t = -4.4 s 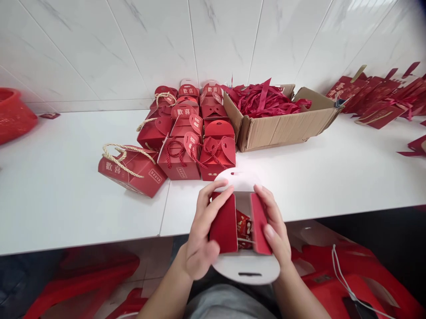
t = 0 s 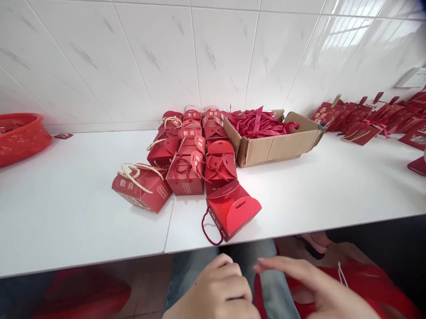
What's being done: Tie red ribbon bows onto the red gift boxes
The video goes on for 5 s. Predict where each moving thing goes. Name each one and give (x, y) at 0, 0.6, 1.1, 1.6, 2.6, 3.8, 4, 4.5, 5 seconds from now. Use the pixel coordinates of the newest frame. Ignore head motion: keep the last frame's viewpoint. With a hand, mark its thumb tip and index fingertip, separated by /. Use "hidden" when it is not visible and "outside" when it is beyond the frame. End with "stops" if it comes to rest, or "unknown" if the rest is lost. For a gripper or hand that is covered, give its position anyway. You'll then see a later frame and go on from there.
red gift box with dark red cord handle: (231, 211) (231, 211) (234, 208) (239, 216) (243, 214) (236, 221) (236, 220) (239, 223) (240, 223)
red satin ribbon: (258, 294) (256, 258) (261, 222) (260, 219) (254, 210) (245, 212) (244, 211) (247, 215) (249, 211)
left hand: outside (238, 251)/(237, 254) (225, 208)/(235, 204) (236, 214)/(241, 204) (240, 204)/(241, 205) (216, 197)/(208, 188) (214, 198)/(206, 190) (215, 199)/(208, 191) (218, 204)/(210, 193)
right hand: outside/(267, 268) (260, 259)/(262, 272) (262, 216)/(271, 238) (258, 210)/(270, 232) (251, 207)/(255, 222) (233, 205)/(239, 204) (232, 205)/(240, 203) (231, 205)/(240, 200) (223, 195)/(232, 193)

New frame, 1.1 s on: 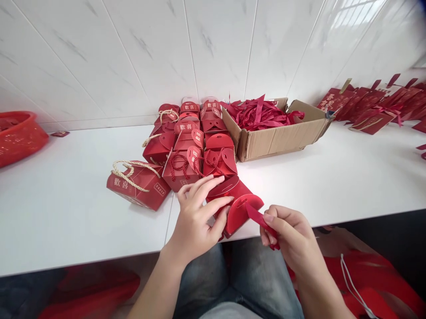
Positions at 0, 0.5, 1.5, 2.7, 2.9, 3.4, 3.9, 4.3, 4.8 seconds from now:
red gift box with dark red cord handle: (233, 204) (238, 212) (242, 210) (235, 217) (236, 216) (238, 218) (239, 218) (239, 219) (236, 214)
red satin ribbon: (261, 220) (260, 217) (253, 207) (244, 211) (242, 210) (245, 214) (247, 210) (248, 210) (221, 197)
left hand: (223, 206)/(233, 201) (234, 211)/(239, 201) (238, 202)/(240, 202) (212, 194)/(204, 185) (210, 195)/(202, 187) (212, 197)/(204, 188) (214, 202)/(205, 190) (214, 186)/(214, 199) (156, 150)/(163, 156)
right hand: (262, 213)/(272, 237) (257, 207)/(270, 230) (250, 205)/(255, 219) (230, 204)/(236, 202) (229, 203)/(238, 201) (229, 203)/(238, 198) (219, 193)/(230, 190) (221, 194)/(229, 190) (288, 298)/outside

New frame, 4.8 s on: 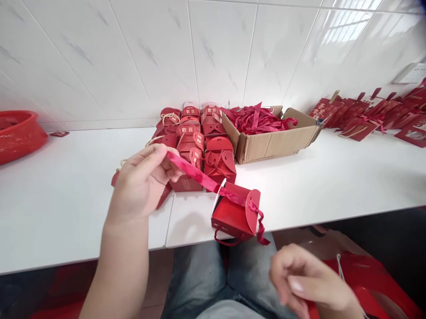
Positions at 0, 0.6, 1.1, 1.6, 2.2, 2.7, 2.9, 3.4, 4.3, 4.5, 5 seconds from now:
red satin ribbon: (223, 191) (218, 187) (238, 197) (255, 215) (253, 224) (255, 226) (257, 229) (254, 225) (251, 215) (253, 217) (255, 213)
left hand: (167, 148)/(174, 154) (110, 103)/(119, 120) (89, 47)/(115, 81) outside/(219, 44) (262, 63)/(252, 54) (271, 60)/(222, 30) (297, 63)/(254, 22) (303, 44)/(277, 64) (257, 102)/(261, 140) (271, 111)/(272, 137) (270, 110)/(276, 122)
right hand: (282, 281)/(280, 304) (271, 226)/(255, 233) (307, 190)/(291, 187) (278, 148)/(264, 158) (293, 115)/(275, 117) (313, 101)/(286, 107) (293, 101)/(268, 107) (285, 98)/(272, 145) (293, 133)/(292, 149) (297, 136)/(270, 156) (290, 145)/(265, 159)

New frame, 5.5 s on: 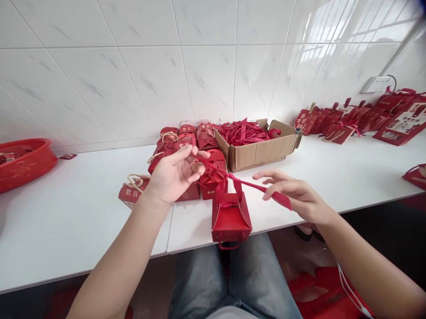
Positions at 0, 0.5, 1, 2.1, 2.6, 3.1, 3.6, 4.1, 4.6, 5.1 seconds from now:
red satin ribbon: (230, 178) (231, 207) (231, 208) (236, 211) (242, 196) (242, 194) (235, 198) (232, 202) (231, 193) (229, 188)
left hand: (194, 148)/(194, 155) (182, 195)/(177, 205) (180, 203)/(178, 211) (221, 200)/(216, 198) (232, 217)/(230, 198) (239, 189)/(237, 191) (215, 197)/(208, 198) (211, 196)/(206, 209) (216, 194)/(210, 203) (231, 176)/(234, 184)
right hand: (275, 195)/(264, 203) (294, 214)/(298, 230) (304, 214)/(302, 227) (256, 209)/(255, 219) (254, 199)/(249, 200) (239, 195)/(240, 190) (234, 195)/(231, 201) (238, 201)/(235, 207) (228, 191)/(229, 197) (223, 201)/(224, 209)

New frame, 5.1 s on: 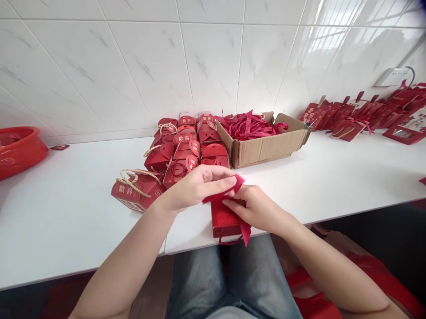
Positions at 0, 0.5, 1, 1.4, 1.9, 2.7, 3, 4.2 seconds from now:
red satin ribbon: (234, 188) (232, 192) (229, 192) (228, 192) (230, 194) (232, 199) (231, 204) (229, 209)
left hand: (239, 176)/(241, 184) (230, 199)/(223, 196) (228, 201)/(222, 195) (225, 198)/(222, 197) (224, 195)/(225, 194) (224, 201)/(229, 204) (223, 204)/(231, 206) (223, 204)/(218, 204)
right hand: (226, 202)/(227, 211) (229, 199)/(231, 203) (230, 198)/(229, 190) (232, 198)/(226, 197) (230, 195)/(230, 207) (246, 197)/(244, 199) (243, 197)/(235, 188) (247, 209)/(238, 203)

